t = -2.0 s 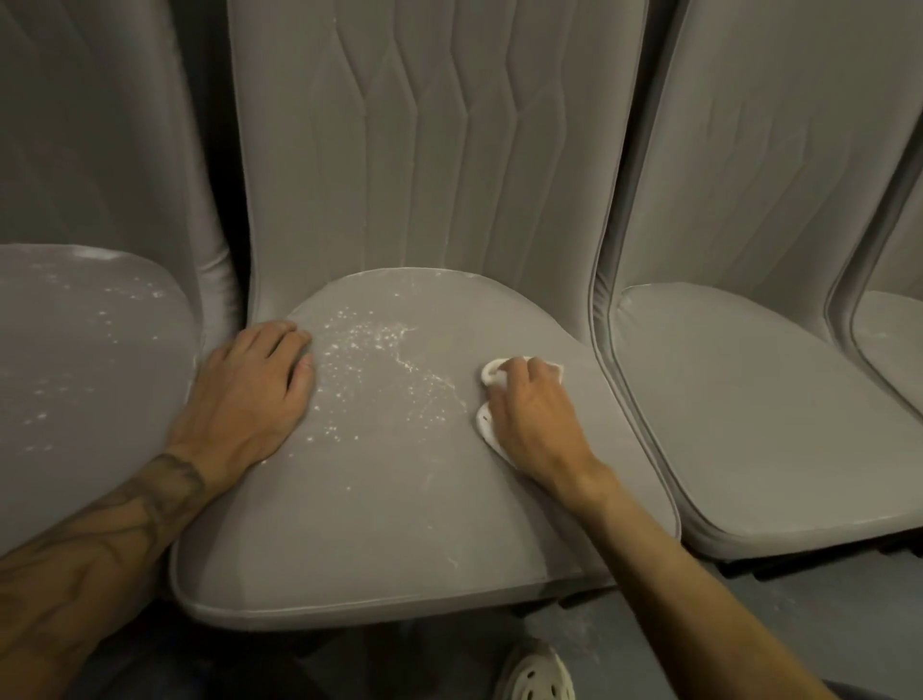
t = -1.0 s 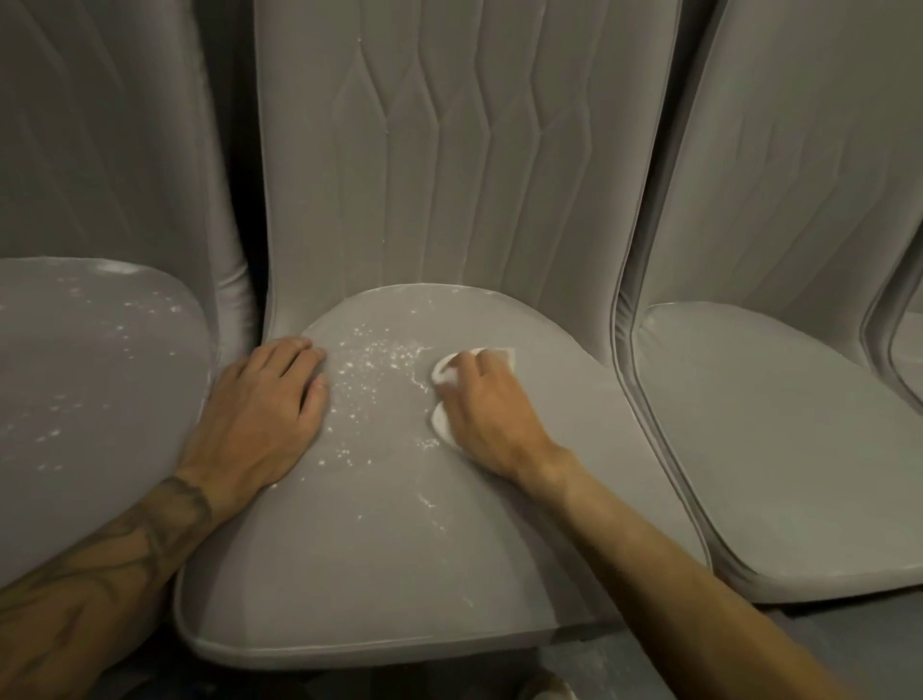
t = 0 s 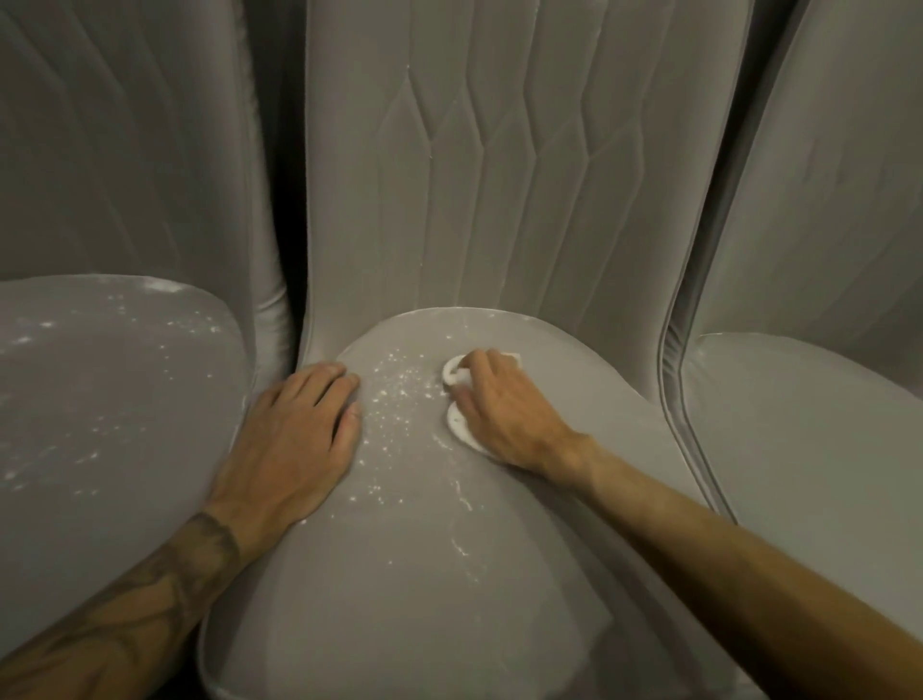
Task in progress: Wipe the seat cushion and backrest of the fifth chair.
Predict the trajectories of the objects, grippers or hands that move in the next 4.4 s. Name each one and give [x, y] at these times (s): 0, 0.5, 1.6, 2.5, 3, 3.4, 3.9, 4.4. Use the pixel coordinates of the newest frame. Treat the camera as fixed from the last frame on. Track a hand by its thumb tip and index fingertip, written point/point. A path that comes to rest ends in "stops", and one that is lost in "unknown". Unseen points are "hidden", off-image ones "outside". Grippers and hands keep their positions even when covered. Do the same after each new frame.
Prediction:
small white cleaning cloth: [472, 390] [485, 348] [475, 356] [521, 379] [429, 346] [397, 350] [425, 356] [463, 365]
left hand: [351, 407]/[352, 386] [351, 405]/[351, 382] [298, 469]/[296, 446] [285, 466]/[295, 445] [285, 464]/[295, 444] [282, 463]/[293, 443] [283, 465]/[294, 442] [291, 465]/[295, 442]
right hand: [461, 387]/[468, 382] [477, 342]/[485, 337] [458, 358]/[462, 339] [502, 378]/[516, 360] [406, 342]/[424, 332] [382, 335]/[397, 332] [408, 356]/[418, 343] [444, 367]/[449, 350]

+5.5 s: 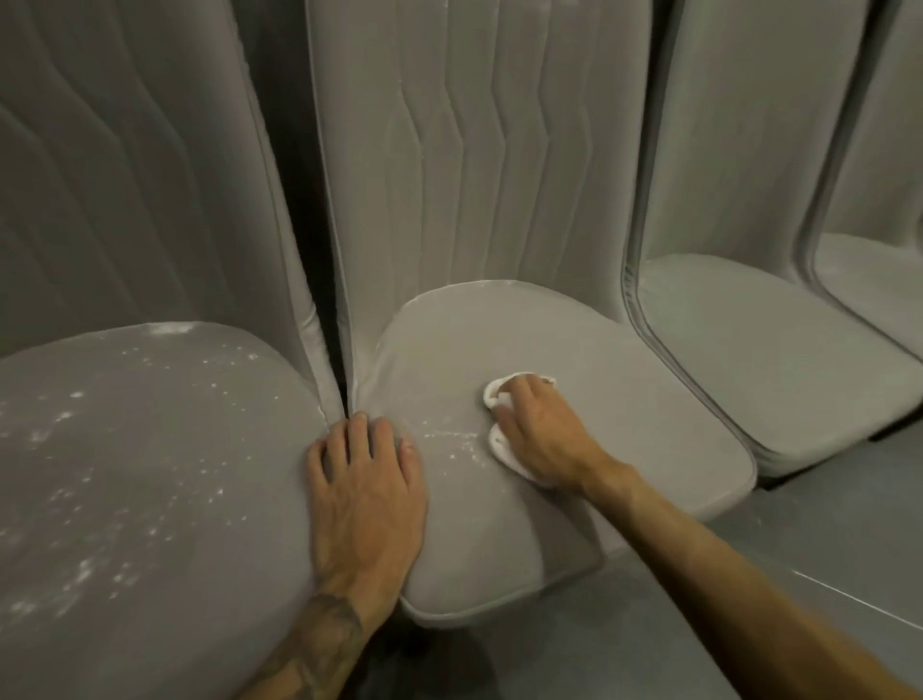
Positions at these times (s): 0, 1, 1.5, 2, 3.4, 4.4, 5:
small white cleaning cloth: [511, 414] [610, 471] [542, 437] [461, 409] [377, 455] [409, 565] [400, 523]
left hand: [400, 444]/[385, 445] [386, 421]/[377, 425] [369, 416]/[360, 419] [356, 418]/[357, 418] [340, 430]/[346, 402] [321, 436]/[345, 403] [325, 436]/[346, 408]
right hand: [501, 423]/[503, 412] [601, 484]/[605, 462] [533, 438]/[538, 428] [448, 418]/[450, 408] [363, 461]/[366, 456] [391, 583]/[402, 586] [389, 507]/[389, 509]

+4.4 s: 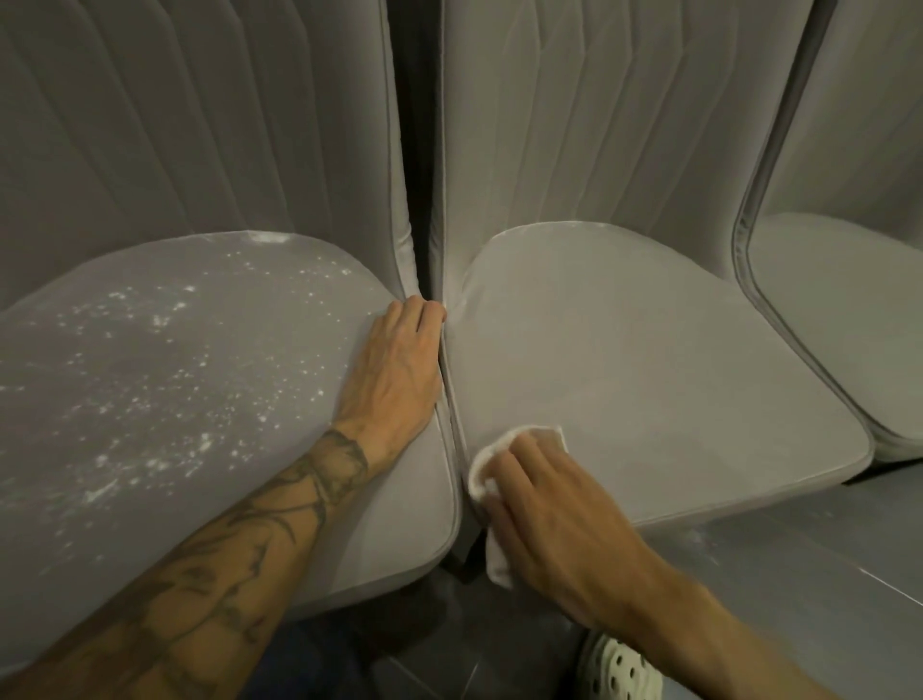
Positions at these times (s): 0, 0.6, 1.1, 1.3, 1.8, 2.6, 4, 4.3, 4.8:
small white cleaning cloth: [503, 483] [492, 444] [477, 432] [509, 506] [598, 511] [590, 500] [742, 466] [815, 443] [667, 354]
left hand: [413, 356]/[437, 326] [416, 356]/[438, 331] [418, 357]/[437, 330] [418, 356]/[436, 326] [431, 348]/[434, 326] [448, 333]/[441, 333] [485, 384]/[471, 376] [483, 382]/[472, 375] [481, 382]/[478, 379]
right hand: [486, 496]/[494, 503] [484, 427]/[479, 432] [466, 414]/[462, 418] [501, 516]/[493, 501] [590, 524]/[586, 523] [573, 504]/[582, 509] [726, 462]/[726, 473] [820, 399]/[815, 424] [653, 344]/[667, 337]

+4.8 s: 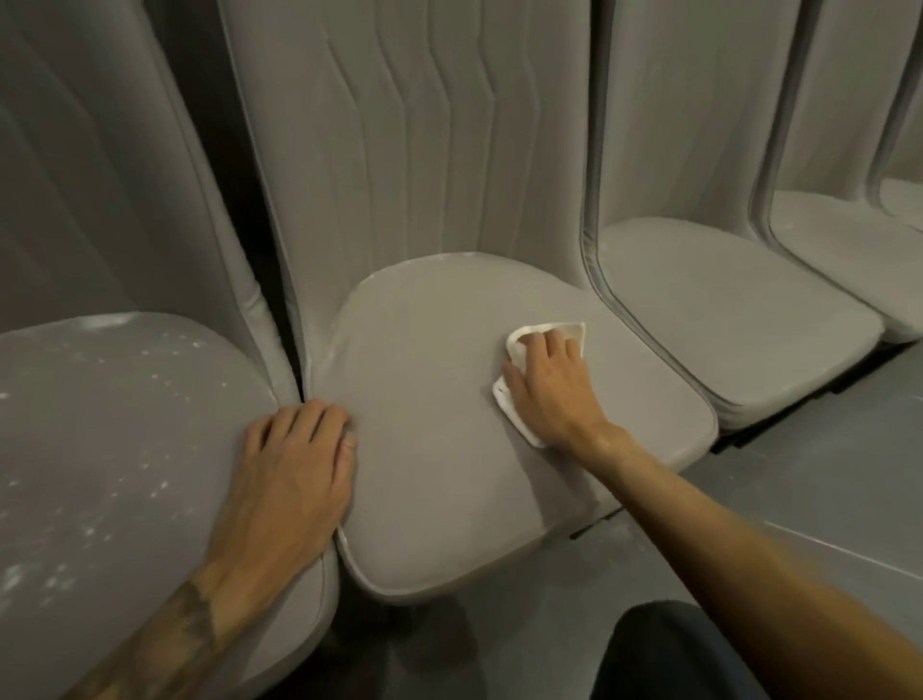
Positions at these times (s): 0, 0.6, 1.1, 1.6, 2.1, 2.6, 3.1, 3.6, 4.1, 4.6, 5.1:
small white cleaning cloth: [531, 369] [502, 275] [483, 270] [458, 270] [411, 279] [389, 290] [389, 290] [373, 306] [352, 355] [356, 372] [348, 371]
left hand: [343, 436]/[345, 433] [339, 392]/[334, 389] [333, 396]/[332, 387] [333, 396]/[335, 386] [331, 396]/[332, 387] [331, 394]/[333, 386] [329, 393]/[332, 385] [325, 389]/[329, 385] [283, 397]/[289, 382] [282, 392]/[288, 380] [277, 399]/[288, 382]
right hand: [515, 363]/[529, 354] [492, 274]/[503, 270] [470, 272]/[475, 259] [439, 271]/[440, 264] [398, 281]/[395, 275] [388, 291]/[382, 290] [386, 294]/[378, 293] [365, 304]/[361, 302] [348, 364]/[338, 359] [356, 374]/[339, 368] [344, 377]/[328, 363]

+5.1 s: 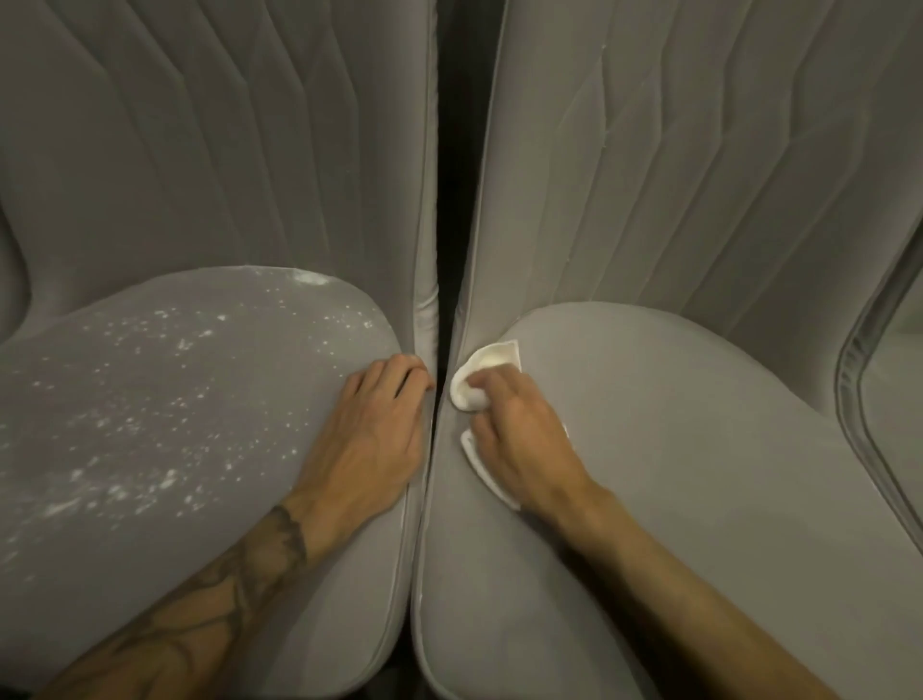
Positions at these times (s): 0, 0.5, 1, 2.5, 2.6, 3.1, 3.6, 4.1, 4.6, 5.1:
small white cleaning cloth: [489, 408] [468, 464] [495, 402] [646, 220] [723, 172] outside outside outside outside outside
left hand: [412, 409]/[428, 395] [408, 401]/[419, 384] [404, 407]/[419, 384] [523, 205]/[509, 124] [532, 155]/[509, 65] [536, 127]/[510, 48] stops
right hand: [483, 414]/[472, 391] [465, 476]/[441, 457] [503, 402]/[481, 389] [649, 222]/[635, 197] [728, 181]/[723, 145] outside outside outside outside outside

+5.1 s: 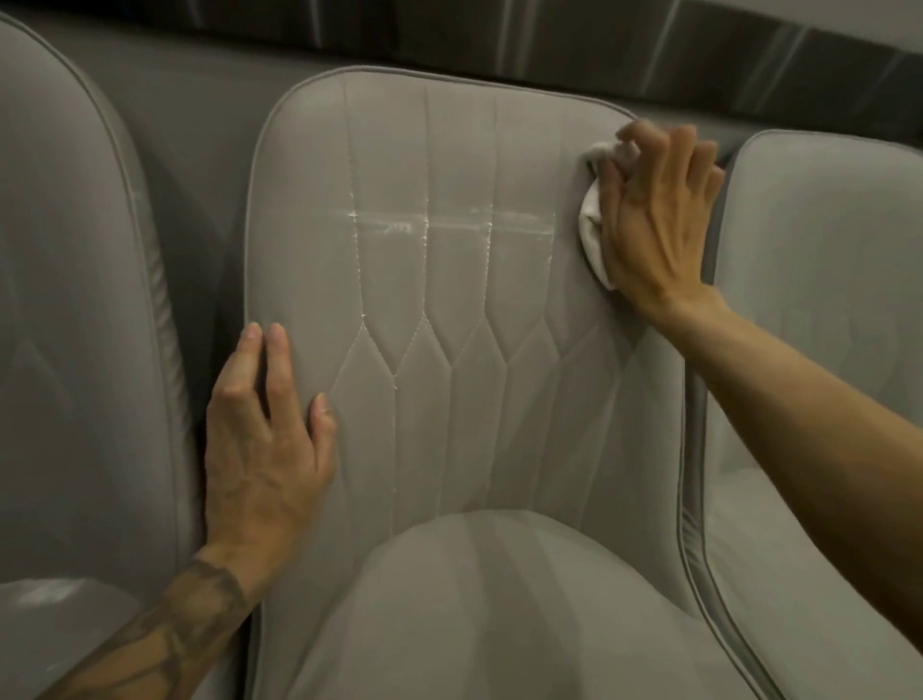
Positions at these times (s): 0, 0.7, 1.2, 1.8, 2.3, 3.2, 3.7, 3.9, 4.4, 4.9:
small white cleaning cloth: [610, 206] [611, 212] [592, 263] [562, 423] [546, 429] [525, 255] [522, 252] [528, 168] [510, 230] [496, 347]
right hand: [613, 155]/[632, 141] [619, 183]/[637, 153] [584, 245]/[606, 219] [555, 415]/[557, 385] [543, 420]/[545, 395] [518, 246]/[550, 215] [521, 240]/[546, 227] [530, 150]/[559, 140] [513, 221]/[540, 200] [494, 344]/[517, 322]

